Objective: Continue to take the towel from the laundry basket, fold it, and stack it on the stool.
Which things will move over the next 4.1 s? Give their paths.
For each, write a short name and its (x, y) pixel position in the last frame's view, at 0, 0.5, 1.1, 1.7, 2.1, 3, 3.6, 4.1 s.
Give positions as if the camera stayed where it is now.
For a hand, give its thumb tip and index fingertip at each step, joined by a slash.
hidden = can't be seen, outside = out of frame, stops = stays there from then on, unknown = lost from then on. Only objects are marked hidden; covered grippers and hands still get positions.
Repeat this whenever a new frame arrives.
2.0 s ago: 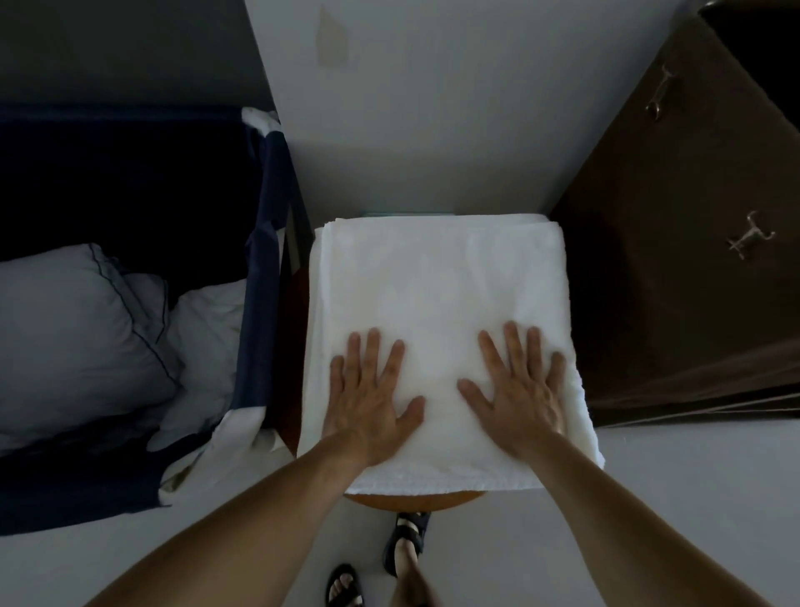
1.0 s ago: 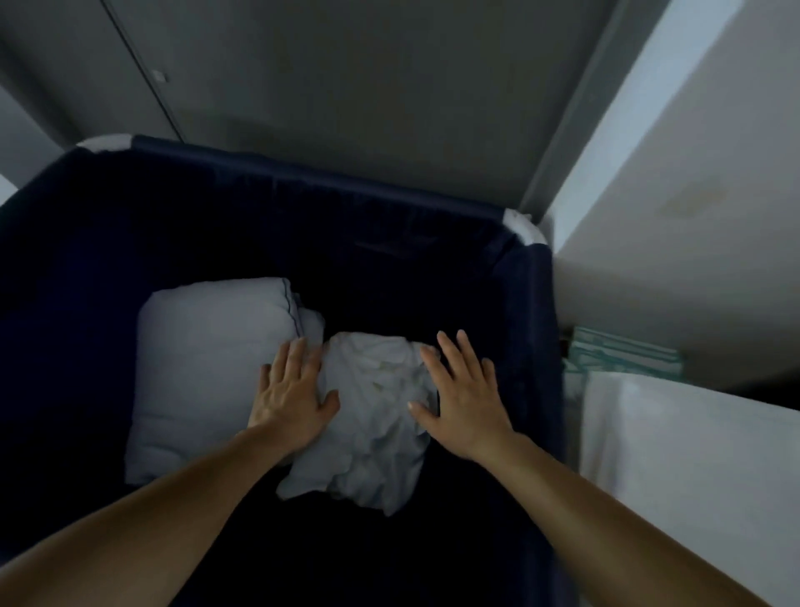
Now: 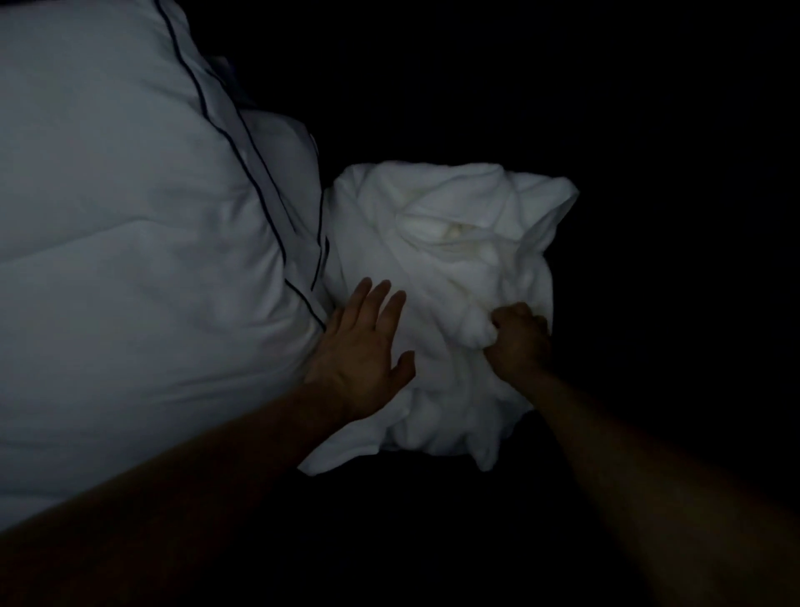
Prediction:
left hand: (414, 349)/(394, 290) (538, 600)/(413, 140) unknown

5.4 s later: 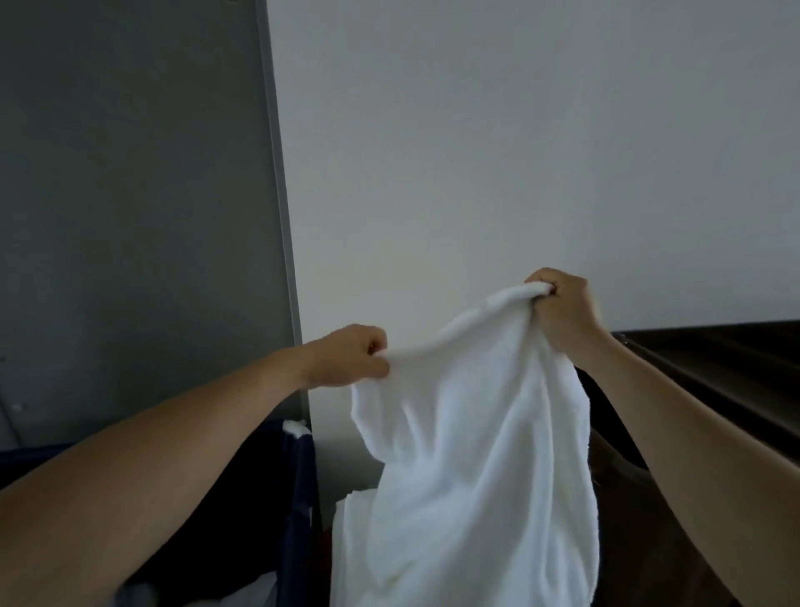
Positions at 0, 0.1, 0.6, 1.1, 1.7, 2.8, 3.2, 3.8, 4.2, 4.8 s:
white towel: (481, 457) (450, 464) (445, 457) (436, 470) (451, 469) (453, 444) (433, 402) (467, 457) (447, 452) (428, 455)
left hand: (385, 369)/(369, 362) (387, 318)/(385, 315) (387, 372)/(391, 371) (301, 300)/(295, 318) (388, 308)/(382, 316) (484, 355)/(482, 353) (399, 227)/(388, 246) (469, 317)/(463, 333) (395, 307)/(390, 315) (422, 322)/(402, 327)
right hand: (543, 308)/(522, 302) (506, 347)/(490, 340) (433, 316)/(447, 306) (498, 396)/(502, 398) (497, 392)/(499, 379) (477, 325)/(479, 318) (556, 353)/(541, 351) (481, 331)/(496, 325) (536, 410)/(508, 385) (536, 410)/(531, 401)

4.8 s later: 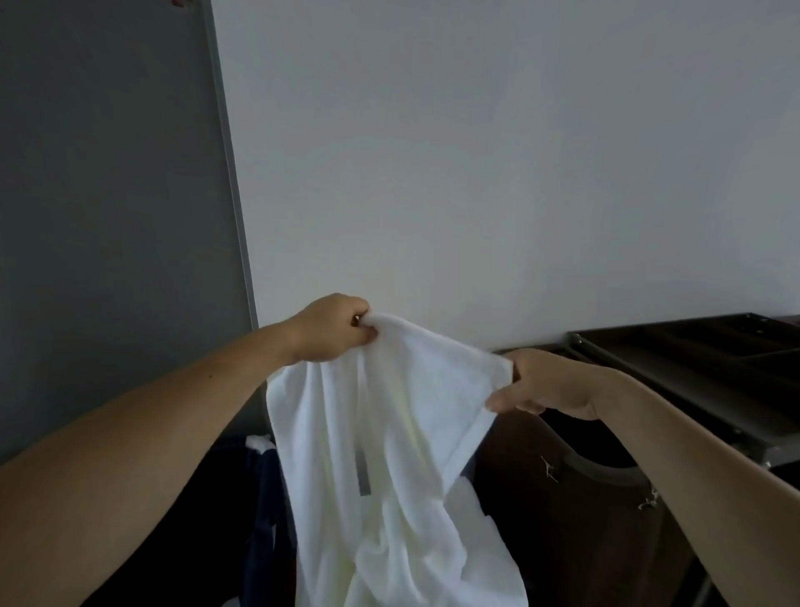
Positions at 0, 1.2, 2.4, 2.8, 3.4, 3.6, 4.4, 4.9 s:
white towel: (381, 463) (393, 489) (369, 465) (379, 354) (409, 280) (406, 301) (392, 339) (389, 375)
left hand: (375, 331)/(355, 337) (367, 352)/(367, 368) (342, 309)/(345, 325) (302, 135)/(309, 158) (306, 51)/(311, 72) (308, 63)/(309, 83) (404, 160)/(404, 183) (428, 234)/(399, 233)
right hand: (485, 413)/(480, 404) (414, 353)/(422, 365) (383, 378)/(382, 369) (376, 248)/(404, 260) (438, 70)/(471, 76) (420, 188)/(443, 184) (418, 243)/(426, 240) (446, 343)/(432, 347)

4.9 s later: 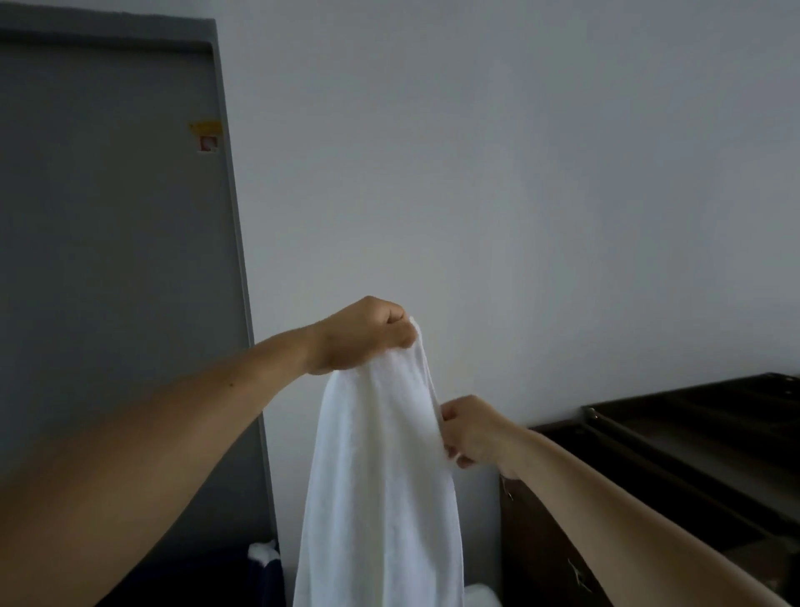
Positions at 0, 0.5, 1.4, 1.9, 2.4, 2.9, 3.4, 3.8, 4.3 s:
white towel: (385, 482) (400, 469) (408, 489) (407, 526) (413, 580) (403, 568) (402, 571) (399, 586) (399, 599)
left hand: (412, 340)/(386, 341) (390, 298)/(380, 303) (288, 270)/(293, 277) (288, 330)/(287, 341) (391, 435)/(421, 431) (394, 396)/(382, 406) (411, 389)/(399, 402) (415, 403)/(403, 413) (418, 415)/(405, 427)
right hand: (443, 439)/(430, 445) (450, 414)/(426, 399) (483, 386)/(490, 399) (488, 444)/(485, 432) (412, 428)/(410, 426) (448, 466)/(440, 468) (422, 428)/(427, 429) (422, 428)/(428, 437) (424, 444)/(428, 445)

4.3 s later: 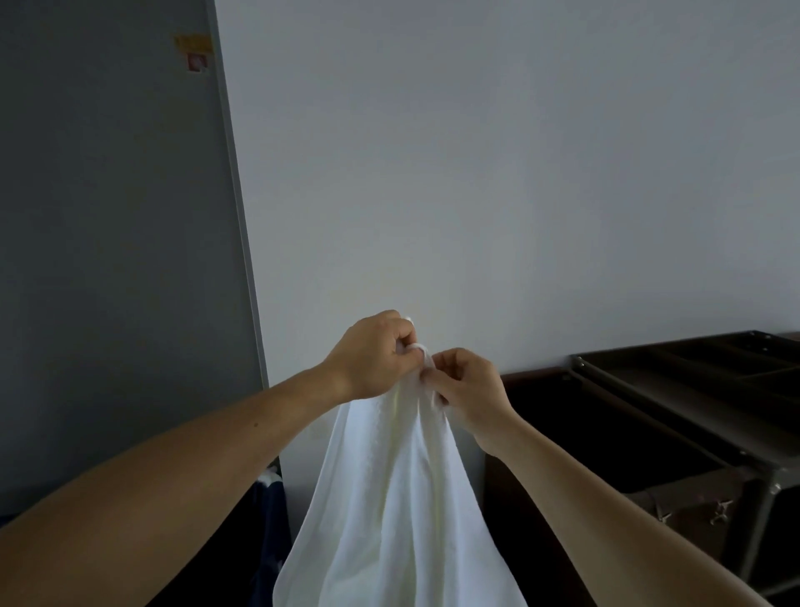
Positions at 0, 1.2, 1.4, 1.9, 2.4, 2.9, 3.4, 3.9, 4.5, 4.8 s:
white towel: (398, 503) (404, 490) (405, 489) (415, 492) (439, 513) (433, 527) (403, 522) (385, 412) (379, 288) (392, 316)
left hand: (420, 347)/(407, 357) (330, 327)/(318, 338) (326, 327)/(314, 339) (335, 354)/(332, 370) (438, 366)/(436, 349) (458, 403)/(439, 414) (409, 351)/(408, 349) (318, 253)/(320, 249) (202, 105)/(210, 130) (206, 94)/(216, 108)
right hand: (424, 374)/(427, 375) (566, 457)/(542, 471) (570, 439)/(594, 476) (571, 420)/(567, 417) (455, 378)/(453, 374) (458, 372)/(445, 360) (471, 482)/(484, 487) (510, 385)/(533, 399) (487, 53)/(501, 53) (513, 74)/(525, 70)

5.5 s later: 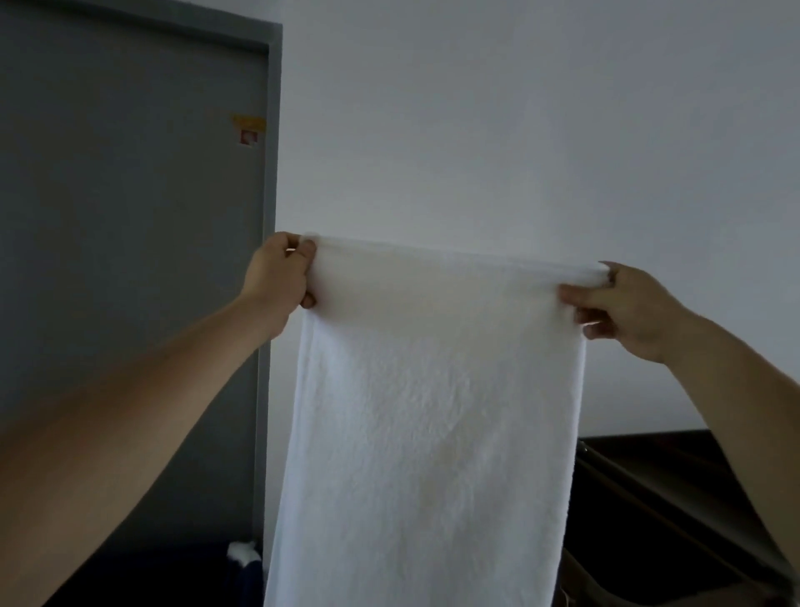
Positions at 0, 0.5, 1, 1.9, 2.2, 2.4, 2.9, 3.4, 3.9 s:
white towel: (431, 426) (408, 365) (424, 397) outside outside outside outside outside outside
left hand: (304, 239)/(309, 253) (295, 183)/(299, 190) (273, 246)/(277, 253) (270, 592)/(272, 598) outside outside outside/(300, 605) outside outside
right hand: (555, 296)/(561, 286) (501, 221)/(514, 218) (525, 281)/(543, 281) (554, 575)/(565, 570) outside outside outside outside outside

